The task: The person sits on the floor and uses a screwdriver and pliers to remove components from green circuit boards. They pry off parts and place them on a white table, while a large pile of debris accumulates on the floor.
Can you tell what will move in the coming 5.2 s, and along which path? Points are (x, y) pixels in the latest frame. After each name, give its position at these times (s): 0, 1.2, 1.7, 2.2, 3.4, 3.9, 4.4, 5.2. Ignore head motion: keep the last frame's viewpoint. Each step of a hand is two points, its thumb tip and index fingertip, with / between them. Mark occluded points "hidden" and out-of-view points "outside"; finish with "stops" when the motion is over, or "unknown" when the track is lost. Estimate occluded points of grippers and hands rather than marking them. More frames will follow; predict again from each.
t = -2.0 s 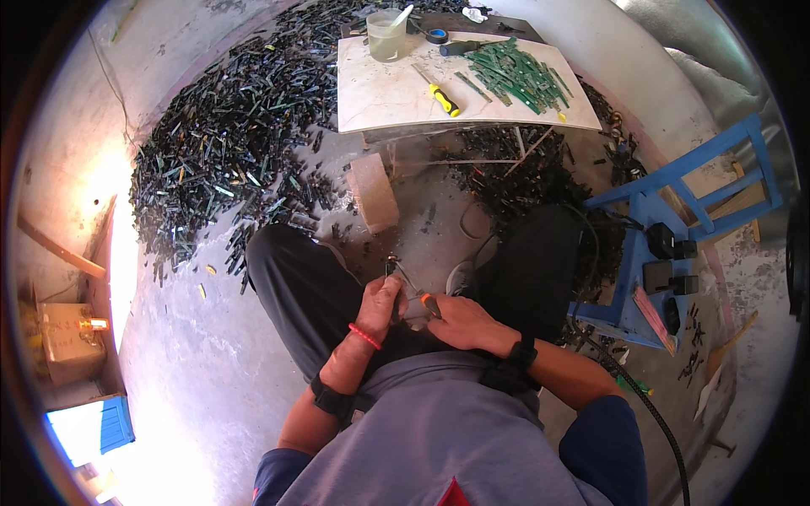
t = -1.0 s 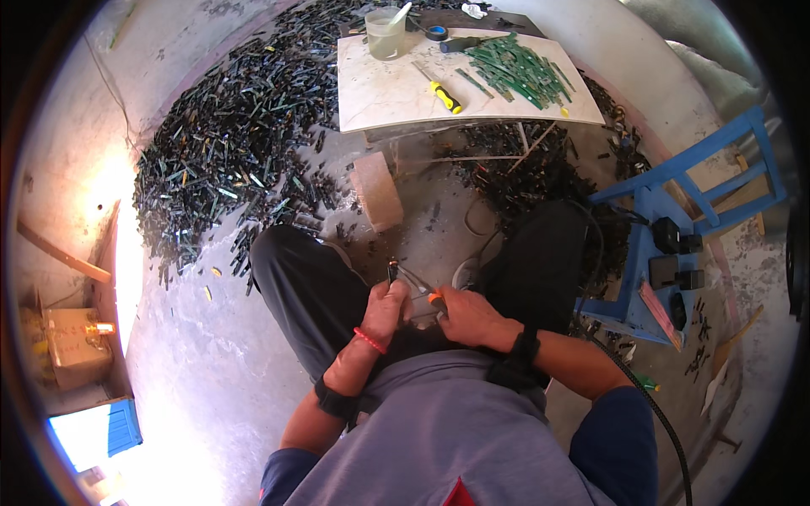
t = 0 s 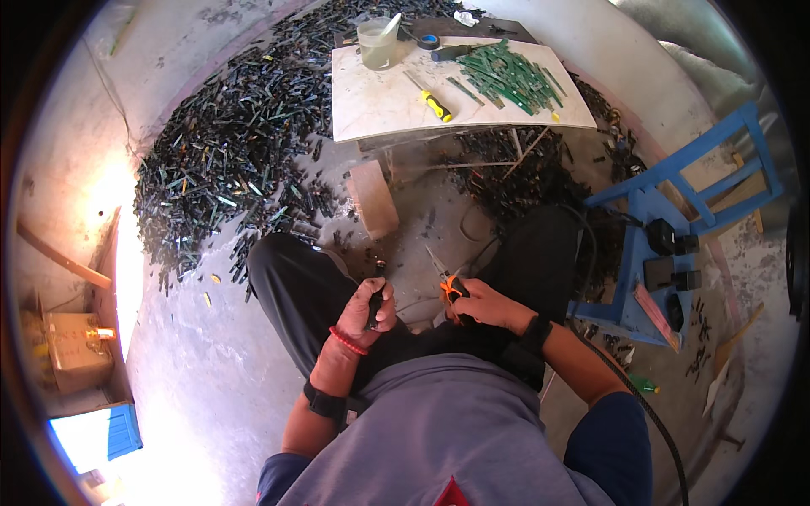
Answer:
orange and black pliers: (451, 283) (469, 106) stops
yellow and black screwdriver: (430, 100) (430, 100) (430, 100) (430, 100) (430, 100) (429, 100) (435, 168) (438, 279)
green circuit board strip in black casing: (376, 297) (379, 291) (389, 290) (398, 280) (394, 281) (385, 283) stops
left hand: (379, 278)/(384, 297) (379, 278)/(390, 295) (393, 279)/(402, 296) (408, 281)/(414, 292) (388, 267)/(402, 290) (379, 273)/(390, 296) stops
right hand: (456, 308)/(447, 305) (462, 120)/(481, 104) (429, 209)/(431, 211) (401, 268)/(401, 271) (415, 228)/(411, 223) (436, 116)/(443, 112) (453, 186)/(446, 184) (450, 291)/(453, 278)

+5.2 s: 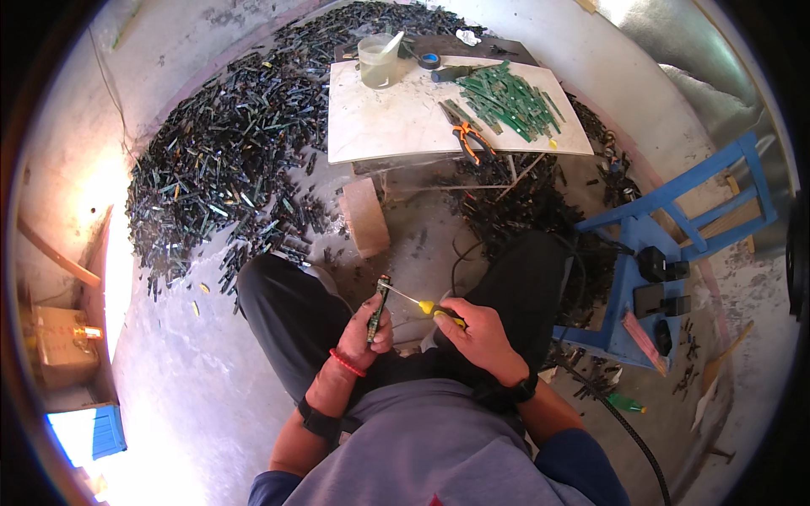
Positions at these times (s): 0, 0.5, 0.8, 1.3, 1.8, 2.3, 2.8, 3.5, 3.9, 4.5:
yellow and black screwdriver: (429, 307) (460, 238) (449, 140) (449, 155) (444, 161) (434, 162) (429, 162) (419, 156) (415, 158) (411, 165)
green circuit board strip in black casing: (377, 310) (379, 237) (382, 185) (381, 178) (384, 179) (384, 177) (383, 175) (376, 174) (372, 171) (368, 173)
left hand: (373, 293)/(378, 323) (376, 221)/(383, 256) (380, 171)/(386, 201) (376, 166)/(385, 191) (375, 166)/(391, 191) (375, 164)/(390, 190) (374, 162)/(390, 187) (368, 165)/(383, 187) (365, 165)/(379, 186) (359, 165)/(374, 188)
right hand: (440, 319)/(444, 306) (464, 262)/(473, 239) (457, 158)/(463, 147) (460, 167)/(463, 158) (454, 174)/(457, 164) (444, 177)/(447, 167) (437, 172)/(444, 171) (432, 167)/(433, 160) (427, 170)/(428, 160) (420, 176)/(422, 164)

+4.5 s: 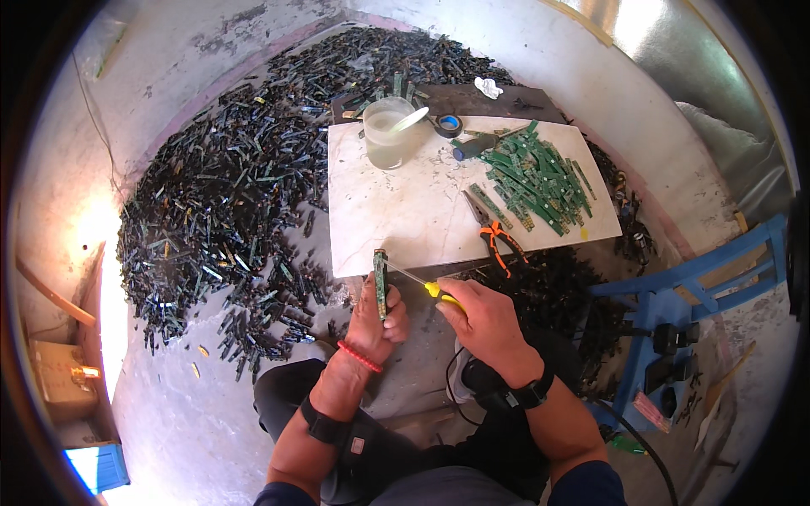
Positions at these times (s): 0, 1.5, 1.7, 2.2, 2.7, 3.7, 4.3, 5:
green circuit board strip in black casing: (381, 285) (382, 282) (379, 285) (376, 284) (380, 284) (389, 260) (413, 264) (416, 269)
left hand: (370, 273)/(389, 304) (369, 275)/(389, 305) (369, 275)/(389, 306) (365, 274)/(387, 304) (367, 273)/(387, 307) (393, 297)/(390, 288) (392, 272)/(399, 296) (399, 270)/(411, 301)
right hand: (445, 301)/(447, 284) (451, 289)/(448, 284) (456, 286)/(449, 294) (443, 298)/(442, 280) (440, 305)/(442, 287) (441, 305)/(442, 283) (458, 287)/(446, 289) (457, 294)/(451, 300)

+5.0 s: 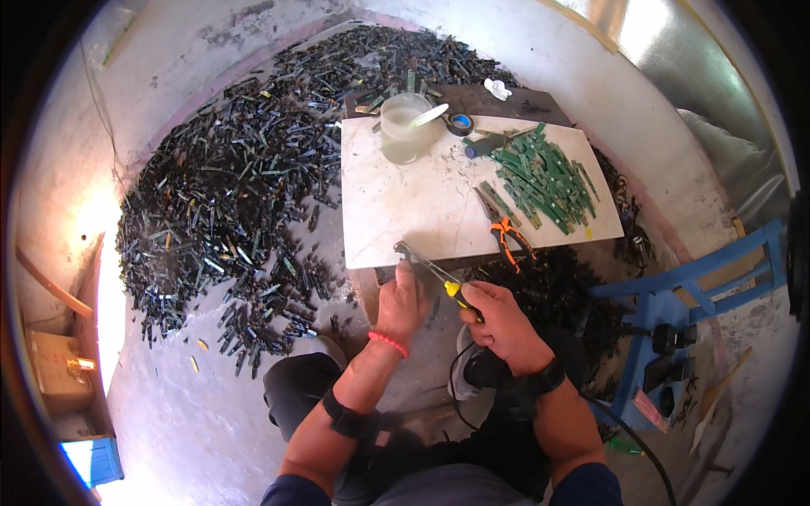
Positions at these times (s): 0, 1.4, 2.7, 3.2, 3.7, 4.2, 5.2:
yellow and black screwdriver: (453, 290) (448, 268) (462, 286) (469, 282) (468, 285) (454, 287) (441, 279)
green circuit board strip in black casing: (424, 263) (415, 266) (417, 273) (412, 275) stops
left hand: (406, 264)/(417, 295) (423, 283)/(419, 269) (402, 260)/(420, 289) (401, 268)/(418, 294) (400, 268)/(416, 296) (396, 263)/(414, 288) (395, 263)/(414, 296)
right hand: (465, 288)/(458, 294) (464, 286)/(458, 269) (468, 292)/(465, 284) (476, 289)/(475, 276) (477, 289)/(473, 279) (462, 290)/(453, 279) (455, 302)/(448, 283)

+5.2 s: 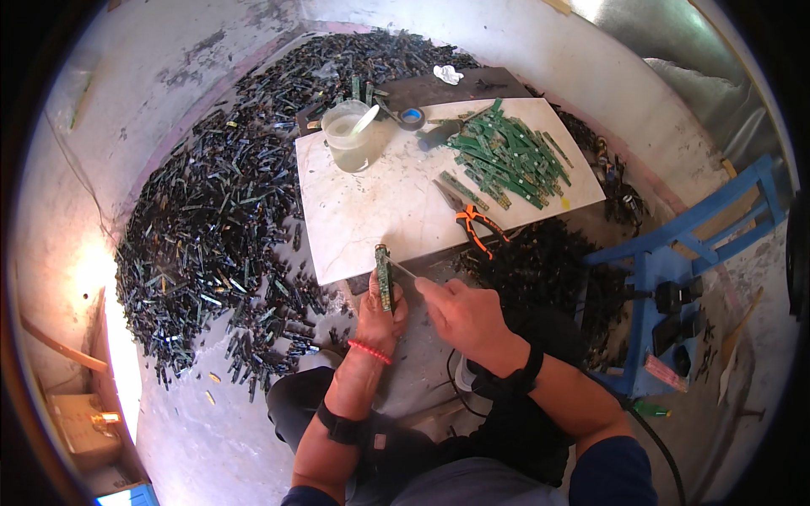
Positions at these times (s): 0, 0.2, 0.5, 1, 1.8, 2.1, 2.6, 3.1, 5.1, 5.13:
yellow and black screwdriver: (416, 278) (419, 277) (422, 283) (439, 283) (432, 289) (432, 287) (431, 283) (438, 286) (448, 282) (449, 282)
green circuit board strip in black casing: (383, 277) (385, 275) (391, 276) (405, 263) (394, 273) (391, 276) (397, 269) (407, 268) (413, 266) (414, 266)
left hand: (371, 269)/(395, 298) (368, 268)/(394, 296) (373, 267)/(394, 295) (384, 263)/(399, 297) (378, 268)/(401, 288) (376, 268)/(398, 290) (380, 264)/(399, 290) (383, 263)/(400, 294) (398, 256)/(419, 286) (397, 254)/(420, 284)
right hand: (434, 299)/(424, 281) (436, 297)/(427, 279) (433, 296)/(426, 277) (446, 279)/(433, 277) (438, 293)/(426, 282) (432, 294)/(425, 273) (436, 288)/(427, 273) (445, 281)/(433, 276) (447, 302)/(440, 277) (447, 301)/(441, 275)

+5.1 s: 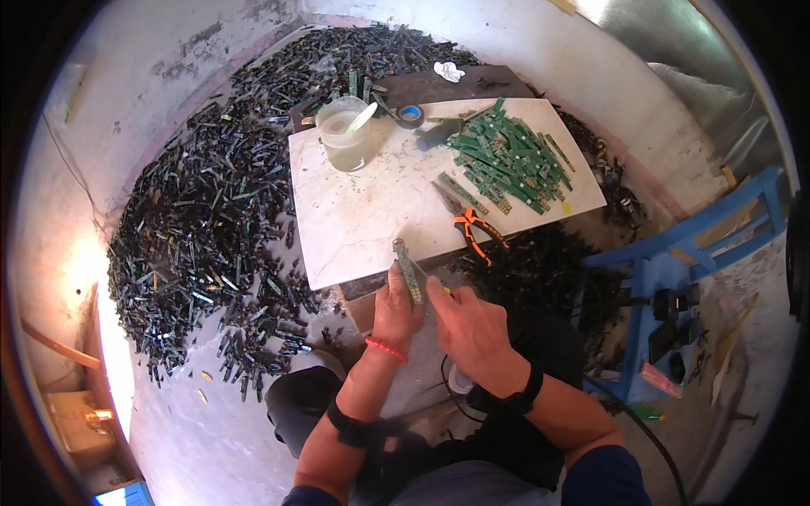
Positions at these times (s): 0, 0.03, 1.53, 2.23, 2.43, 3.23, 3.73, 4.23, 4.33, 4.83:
yellow and black screwdriver: (444, 288) (445, 288) (447, 278) (450, 265) (447, 271) (437, 283) (477, 245) (445, 248) stops
green circuit board strip in black casing: (408, 271) (409, 270) (415, 255) (412, 249) (408, 254) (401, 264) (416, 272) (432, 281) (432, 280) (422, 275)
left hand: (392, 261)/(414, 291) (391, 258)/(415, 289) (391, 253)/(411, 286) (385, 253)/(403, 289) (387, 257)/(406, 288) (383, 260)/(405, 284) (400, 260)/(421, 293) (427, 275)/(440, 305) (430, 277)/(444, 304) (436, 286)/(444, 297)
right hand: (443, 309)/(436, 283) (443, 307)/(437, 282) (454, 277)/(442, 262) (458, 262)/(445, 254) (455, 272)/(437, 258) (440, 293)/(429, 278) (456, 256)/(468, 263) (433, 259)/(430, 256) (436, 256)/(427, 250) (438, 265)/(421, 250)

